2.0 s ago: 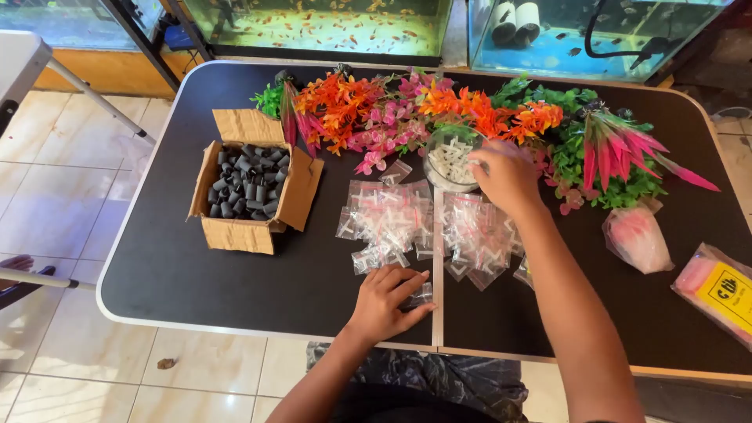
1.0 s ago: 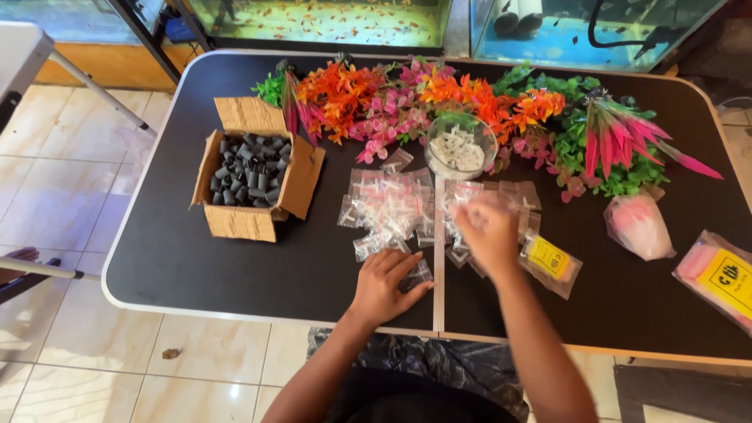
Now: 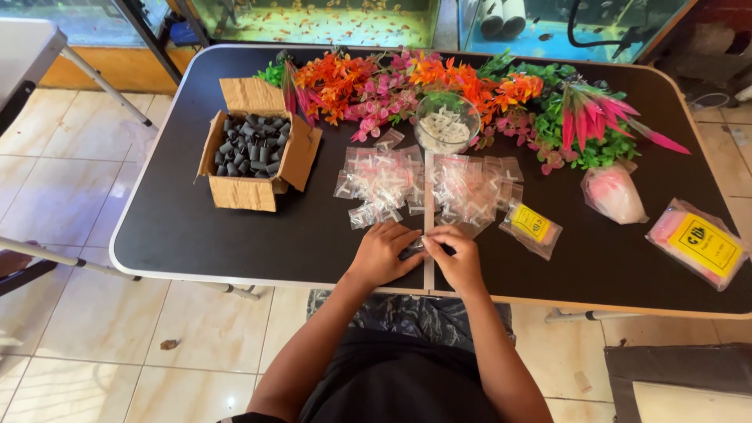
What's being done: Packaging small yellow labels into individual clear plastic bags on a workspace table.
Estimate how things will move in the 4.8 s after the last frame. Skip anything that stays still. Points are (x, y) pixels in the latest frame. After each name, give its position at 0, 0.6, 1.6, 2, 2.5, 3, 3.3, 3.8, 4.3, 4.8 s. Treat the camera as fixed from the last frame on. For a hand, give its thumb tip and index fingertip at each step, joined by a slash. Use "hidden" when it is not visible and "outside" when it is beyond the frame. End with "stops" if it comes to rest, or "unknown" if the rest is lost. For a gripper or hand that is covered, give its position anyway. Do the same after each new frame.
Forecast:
small clear zip bag: (415, 244) (411, 244) (408, 235) (410, 237) (411, 244) (413, 243) (412, 244) (413, 246) (411, 247) (447, 217)
left hand: (427, 252)/(421, 234) (419, 259)/(422, 230) (412, 251)/(418, 222) (417, 246)/(420, 227) (417, 240)/(417, 235) (413, 237)/(414, 238) (413, 237)/(413, 240) (415, 244)/(415, 241) (413, 241)/(414, 239) (413, 237)/(414, 224)
right hand: (423, 241)/(423, 244) (421, 242)/(419, 246) (418, 243)/(419, 240) (417, 245)/(416, 245) (416, 246)/(414, 247) (418, 246)/(417, 244) (418, 246)/(417, 246) (419, 247)/(418, 248) (417, 246)/(416, 245) (451, 210)/(449, 210)

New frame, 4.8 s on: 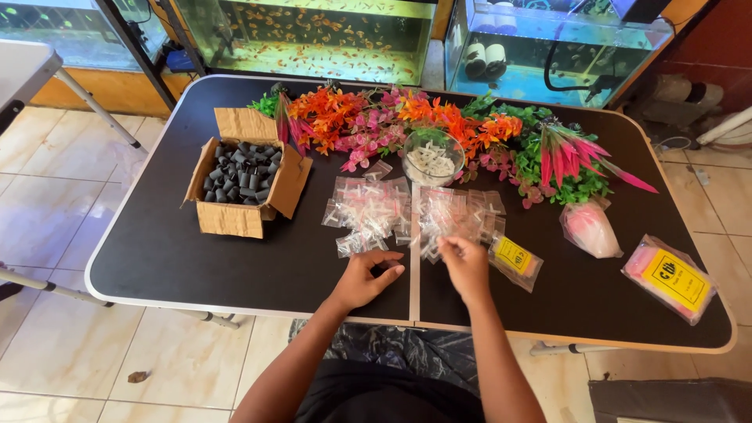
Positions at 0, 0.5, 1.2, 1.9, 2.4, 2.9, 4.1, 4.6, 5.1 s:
small clear zip bag: (434, 249) (474, 212) hidden hidden hidden hidden hidden hidden hidden
left hand: (400, 269)/(401, 256) (401, 271)/(403, 258) (405, 275)/(405, 263) (404, 275)/(405, 262) (404, 275)/(404, 262) (403, 277)/(405, 263) (404, 278)/(404, 262) (405, 279)/(404, 263) (406, 284)/(405, 266)
right hand: (438, 242)/(436, 243) (477, 219)/(478, 209) (516, 271)/(512, 258) (520, 270)/(512, 260) (522, 269)/(514, 259) (501, 268)/(505, 259) (509, 270)/(510, 266) (498, 266)/(517, 276) (463, 275)/(460, 282)

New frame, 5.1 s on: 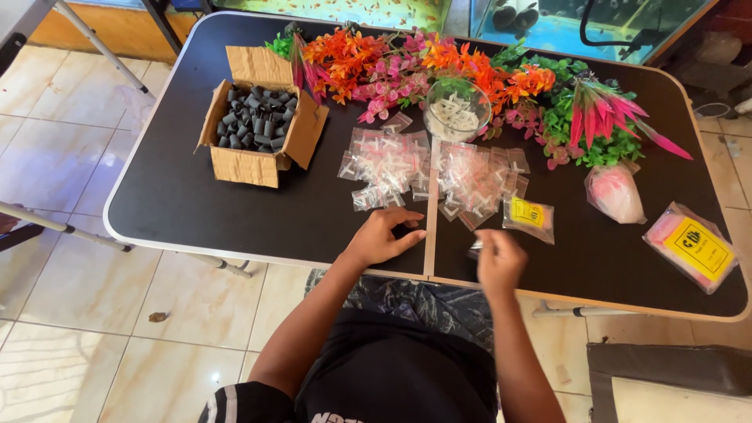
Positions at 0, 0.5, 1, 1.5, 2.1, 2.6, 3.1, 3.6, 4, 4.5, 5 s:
small clear zip bag: (476, 247) (421, 231) (424, 228) (419, 220) (412, 223) (408, 220) (409, 225) (415, 229) stops
right hand: (481, 229)/(476, 237) (426, 221)/(433, 218) (440, 219)/(451, 214) (444, 220)/(460, 217) (405, 235)/(414, 228) (414, 232)/(413, 226) (418, 236)/(413, 230) (420, 236)/(419, 229) (425, 231)/(424, 226) (422, 232)/(418, 229) (431, 225)/(426, 224)

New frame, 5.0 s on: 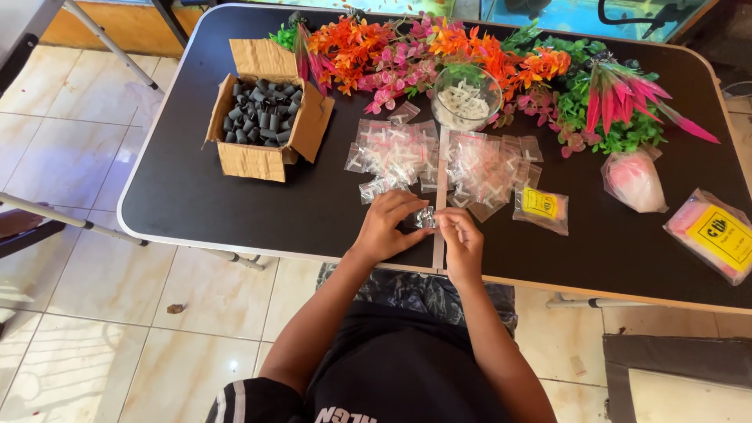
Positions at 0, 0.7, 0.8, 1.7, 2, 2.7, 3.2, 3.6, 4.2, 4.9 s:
small white plastic connector: hidden hidden hidden hidden hidden hidden hidden (464, 106) (435, 213) (428, 223)
right hand: (440, 216)/(434, 215) (430, 225)/(416, 227) (429, 228)/(416, 226) (456, 213)/(432, 220) (483, 134)/(485, 129) (446, 99)/(444, 97) (457, 95)/(468, 106) (468, 110)/(467, 114) (441, 218)/(438, 219) (435, 225)/(427, 225)

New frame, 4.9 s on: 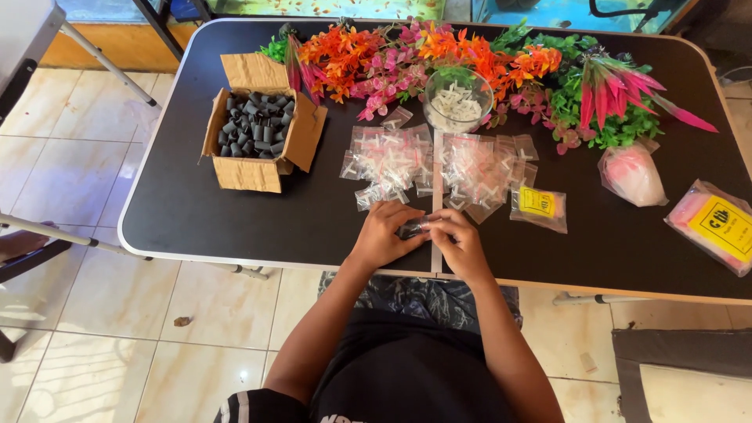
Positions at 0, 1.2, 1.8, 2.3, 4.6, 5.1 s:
left hand: (427, 236)/(423, 215) (424, 225)/(428, 220) (424, 222)/(426, 222) (423, 223)/(424, 227) stops

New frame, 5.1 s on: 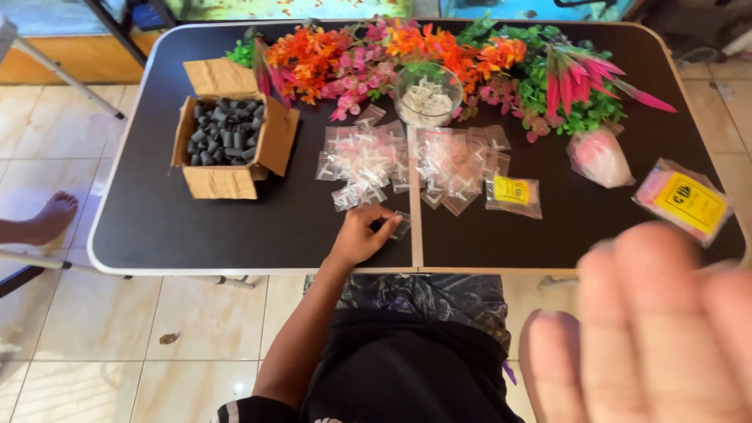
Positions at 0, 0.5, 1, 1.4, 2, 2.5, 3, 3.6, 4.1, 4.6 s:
small packet of zip bags with yellow label: (513, 195) (513, 195) (513, 195) (513, 195) (513, 195) (511, 181) (512, 176) (510, 182) stops
small clear zip bag: (399, 224) (404, 218) (404, 216) (406, 212) (462, 131) hidden hidden hidden hidden hidden
left hand: (399, 220)/(398, 221) (402, 215)/(401, 215) (401, 209)/(400, 211) (403, 209)/(403, 208) stops

